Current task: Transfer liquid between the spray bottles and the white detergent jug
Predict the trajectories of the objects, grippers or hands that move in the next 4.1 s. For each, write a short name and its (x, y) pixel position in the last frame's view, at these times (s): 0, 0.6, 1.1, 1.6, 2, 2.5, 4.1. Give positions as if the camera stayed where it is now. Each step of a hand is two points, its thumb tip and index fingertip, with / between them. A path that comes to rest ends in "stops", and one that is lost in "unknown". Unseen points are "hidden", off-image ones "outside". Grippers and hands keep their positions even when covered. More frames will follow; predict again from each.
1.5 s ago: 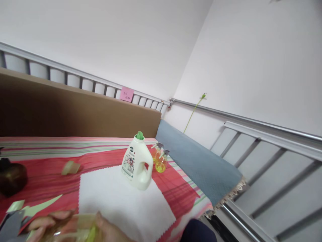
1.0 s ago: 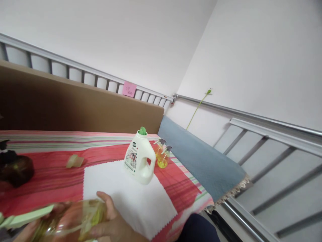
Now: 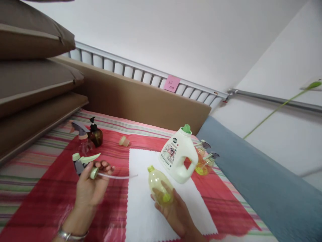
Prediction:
white detergent jug: (179, 156) (179, 156) (179, 156) (179, 156) (179, 156) (179, 155) (204, 201)
yellow spray bottle body: (160, 186) (145, 186) (150, 185) (146, 184) (147, 187) (146, 186) (143, 188)
green and gray spray head with tube: (83, 165) (126, 179) (128, 181) (127, 175) stops
left hand: (95, 161)/(98, 166) (135, 180)/(139, 170) (137, 183)/(143, 172) (135, 174)/(143, 166) (133, 173)/(144, 169) (132, 174)/(143, 170) (134, 178)/(145, 170)
right hand: (173, 188)/(161, 182) (147, 202)/(152, 176) (142, 197)/(152, 174) (140, 200)/(147, 172) (171, 191)/(174, 177) (186, 155)/(187, 156) (204, 197)/(203, 184)

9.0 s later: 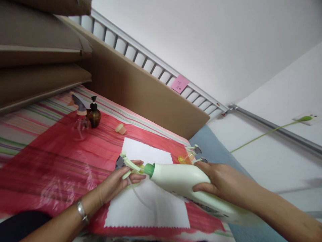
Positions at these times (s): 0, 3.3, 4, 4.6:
white detergent jug: (193, 188) (167, 151) (159, 140) (159, 138)
right hand: (193, 186)/(198, 177) (178, 148)/(178, 152) (160, 144)/(161, 146) (152, 170)/(150, 165)

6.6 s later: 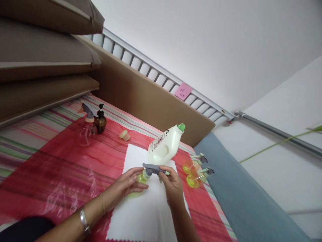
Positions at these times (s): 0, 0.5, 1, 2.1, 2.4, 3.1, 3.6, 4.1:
left hand: (136, 175)/(144, 169) (136, 175)/(144, 169) (137, 176)/(144, 169) (150, 181)/(147, 167) (147, 177)/(148, 172) (149, 182)/(147, 165) (150, 181)/(149, 174) (147, 180)/(148, 172)
right hand: (160, 172)/(159, 168) (165, 174)/(164, 170) (162, 179)/(159, 175) (155, 176)/(153, 172) stops

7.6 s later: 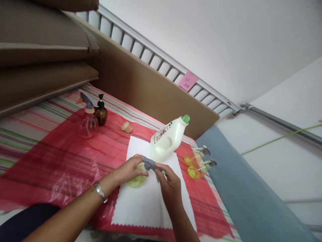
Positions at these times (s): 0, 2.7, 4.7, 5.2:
yellow spray bottle body: (138, 176) hidden (204, 185) (204, 185)
green and gray spray head with tube: (150, 164) hidden (218, 177) (218, 177)
pink spray bottle with gray trigger: (89, 119) hidden (88, 115) (103, 125)
left hand: (149, 174)/(152, 166) (140, 175)/(141, 161) (91, 116)/(73, 108) unknown

